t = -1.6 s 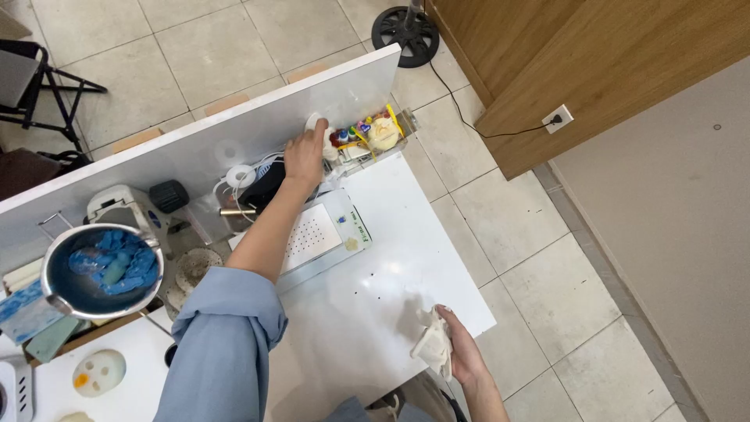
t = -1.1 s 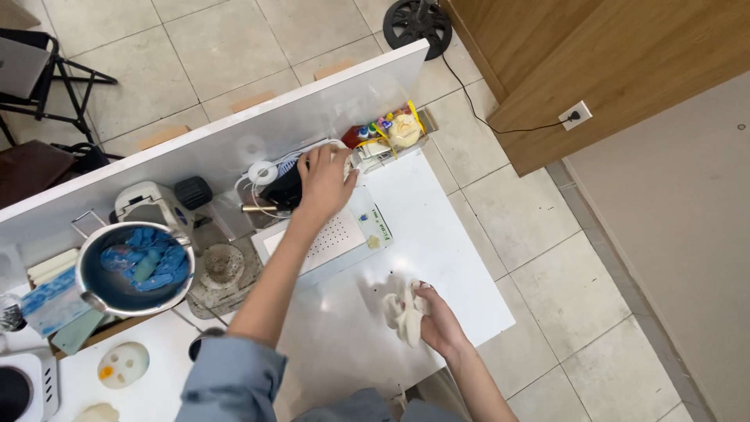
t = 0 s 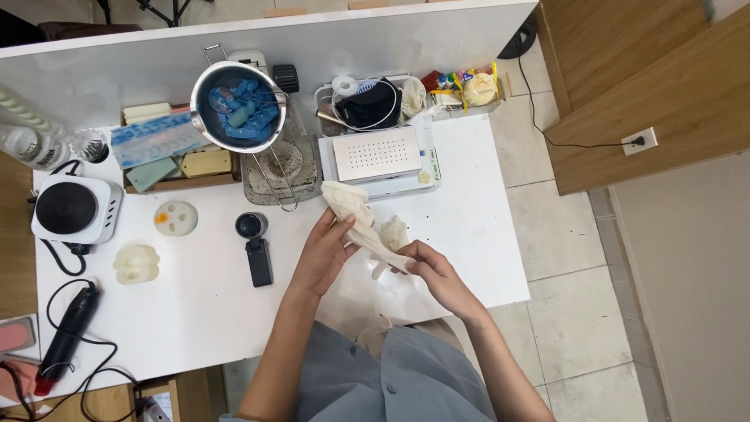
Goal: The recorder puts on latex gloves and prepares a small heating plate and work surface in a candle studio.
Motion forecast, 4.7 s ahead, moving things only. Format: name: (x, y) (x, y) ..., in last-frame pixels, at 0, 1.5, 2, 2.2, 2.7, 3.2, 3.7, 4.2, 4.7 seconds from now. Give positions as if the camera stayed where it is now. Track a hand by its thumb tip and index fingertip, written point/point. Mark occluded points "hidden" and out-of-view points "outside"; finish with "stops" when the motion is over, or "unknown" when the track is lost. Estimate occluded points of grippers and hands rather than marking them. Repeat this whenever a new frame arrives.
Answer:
white latex glove: (357, 223) (428, 172) (411, 142) (411, 188) (387, 245) (363, 297) (353, 255) (352, 259) (313, 233)
left hand: (349, 217)/(357, 200) (405, 191)/(406, 159) (346, 153)/(354, 143) (367, 173)/(349, 126) (367, 268)/(368, 255) (368, 278)/(369, 284) (342, 268)/(359, 256) (349, 271)/(353, 275) (299, 223)/(317, 213)
right hand: (410, 263)/(398, 264) (439, 103)/(437, 113) (508, 41)/(489, 89) (427, 118)/(413, 140) (368, 208)/(358, 234) (345, 272)/(345, 264) (360, 271)/(372, 271) (353, 285)/(360, 288) (337, 278)/(339, 273)

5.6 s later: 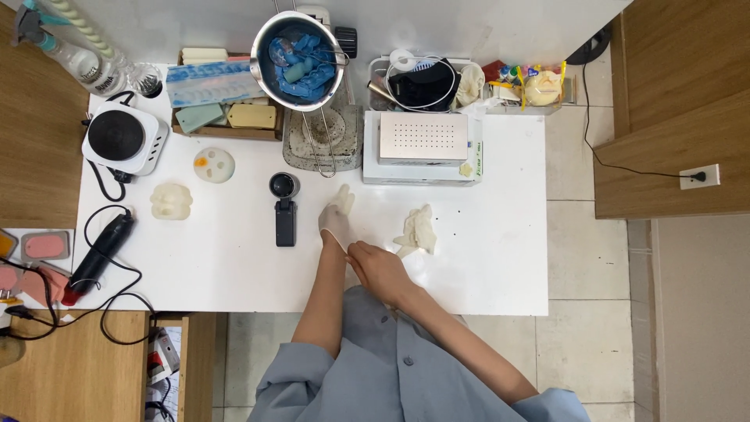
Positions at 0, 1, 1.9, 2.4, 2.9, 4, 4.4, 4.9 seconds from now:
white latex glove: (336, 218) (342, 242) (358, 254) (330, 238) (337, 244) (344, 216) (350, 215) (375, 221)
left hand: (336, 203)/(345, 189) (377, 234)/(385, 214) (396, 250)/(406, 217) (367, 220)/(380, 186) (301, 198)/(359, 169) (322, 191)/(326, 184) (339, 188)/(344, 180) (379, 198)/(395, 195)
right hand: (351, 258)/(354, 255) (394, 220)/(384, 233) (420, 204)/(404, 216) (404, 226)/(409, 214) (395, 218)/(392, 236) (365, 251)/(360, 244) (356, 260)/(363, 258) (364, 240)/(365, 231)

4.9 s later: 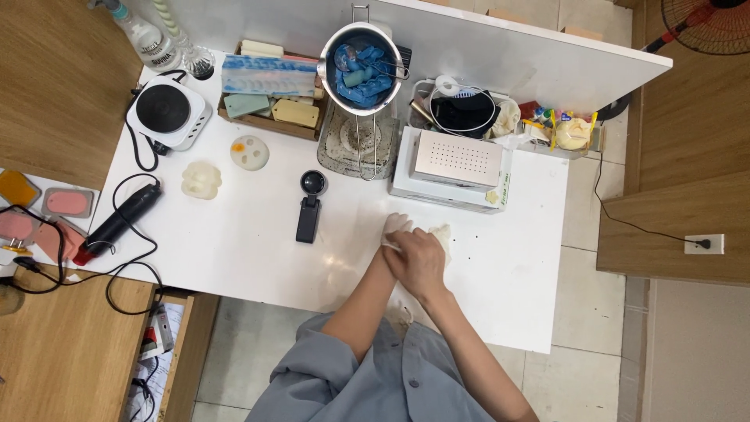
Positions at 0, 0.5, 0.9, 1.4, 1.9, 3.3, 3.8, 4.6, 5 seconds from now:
white latex glove: (396, 229) (406, 240) (447, 369) (447, 367) (447, 362) (401, 202) (356, 181) (333, 288) (370, 272)
white latex glove: (441, 240) (441, 240) (441, 240) (441, 240) (441, 240) (441, 240) (441, 240) (444, 237) (525, 188)
left hand: (399, 208)/(413, 207) (416, 197)/(457, 204) (450, 238)/(520, 267) (406, 214)/(459, 241) (441, 242)/(547, 301) (466, 220)/(463, 124) (365, 153)/(386, 115) (370, 250)/(384, 243) (417, 243)/(432, 241)
right hand: (391, 244)/(392, 235) (405, 286)/(407, 282) (416, 314)/(414, 325) (427, 305)/(427, 317) (394, 297)/(396, 305) (390, 261)/(368, 271) (374, 302)/(372, 299) (464, 219)/(469, 233) (589, 174)/(572, 186)

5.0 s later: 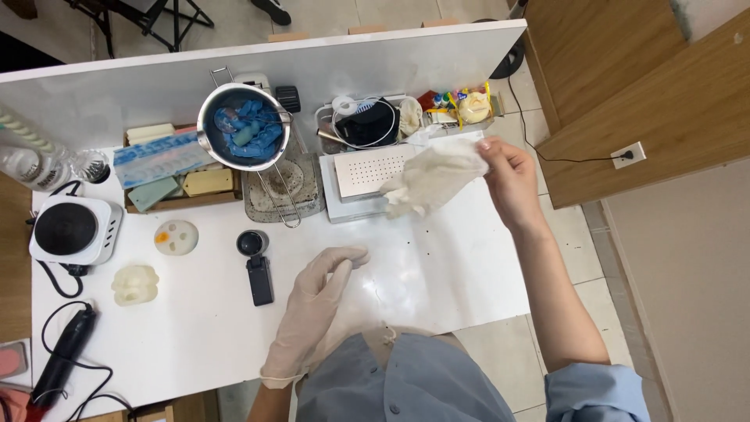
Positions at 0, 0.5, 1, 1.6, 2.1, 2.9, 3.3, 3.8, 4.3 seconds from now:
white latex glove: (311, 311) (322, 308) (386, 231) (357, 235) (337, 236) (388, 245) (355, 235) (393, 294) (377, 272)
white latex glove: (436, 176) (516, 144) (518, 143) (455, 156) (430, 167) (430, 201) (415, 223) (414, 242) (407, 222)
left hand: (348, 265)/(364, 257) (355, 268)/(365, 249) (434, 188)/(450, 160) (375, 165)/(406, 159) (370, 187)/(361, 175) (380, 192)/(426, 195) (372, 187)/(390, 159) (429, 266)/(409, 238) (396, 236)/(381, 225)
right hand: (485, 145)/(475, 161) (585, 71)/(563, 99) (632, 21)/(593, 68) (552, 93)/(521, 106) (488, 160)/(493, 151) (469, 206)/(448, 204) (466, 239)/(442, 237) (420, 254)/(411, 249) (410, 241)/(405, 232)

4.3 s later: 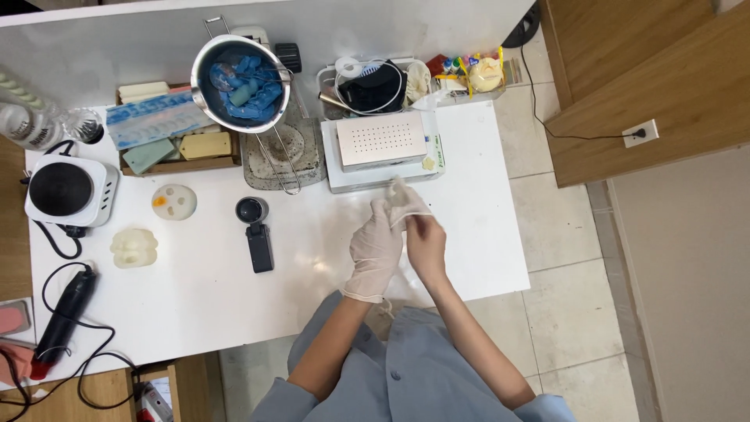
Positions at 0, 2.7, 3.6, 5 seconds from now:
white latex glove: (374, 252) (420, 296) (356, 250) (340, 271)
white latex glove: (407, 202) (393, 235) (411, 242) (415, 246)
left hand: (395, 216)/(380, 204) (438, 321)/(442, 308) (366, 215)/(370, 209) (374, 237)/(377, 240)
right hand: (409, 222)/(404, 212) (422, 241)/(394, 215) (409, 210)/(369, 194) (376, 232)/(350, 179)

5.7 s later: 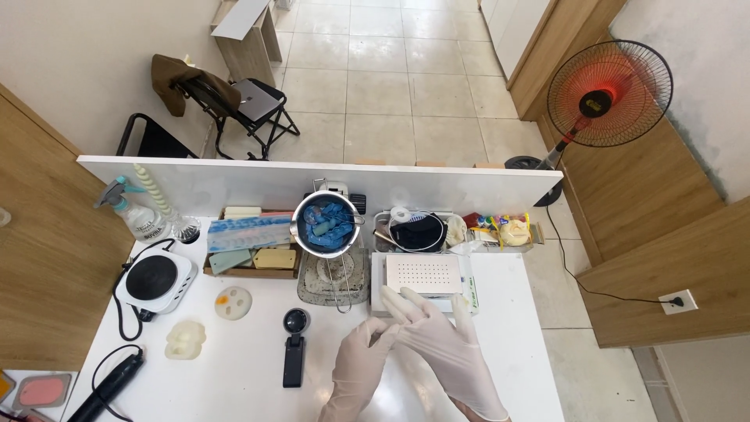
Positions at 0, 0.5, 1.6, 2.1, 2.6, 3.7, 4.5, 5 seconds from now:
white latex glove: (357, 369) (368, 371) (421, 393) (423, 374) (434, 399) (423, 341) (383, 340) (380, 338)
white latex glove: (450, 352) (454, 353) (473, 345) (467, 346) (482, 340) (475, 344) (474, 341) (481, 338)
left hand: (396, 330)/(391, 339) (406, 339)/(397, 346) (464, 404)/(447, 376) (442, 358)/(443, 347) (450, 380)/(444, 376) (467, 298)/(458, 314) (417, 296)/(422, 298) (420, 297)/(428, 302)
right hand: (446, 311)/(408, 301) (467, 305)/(412, 293) (502, 318)/(480, 279) (478, 318)/(461, 293) (508, 306)/(489, 285) (463, 296)/(444, 266) (508, 298)/(469, 265) (520, 299)/(474, 263)

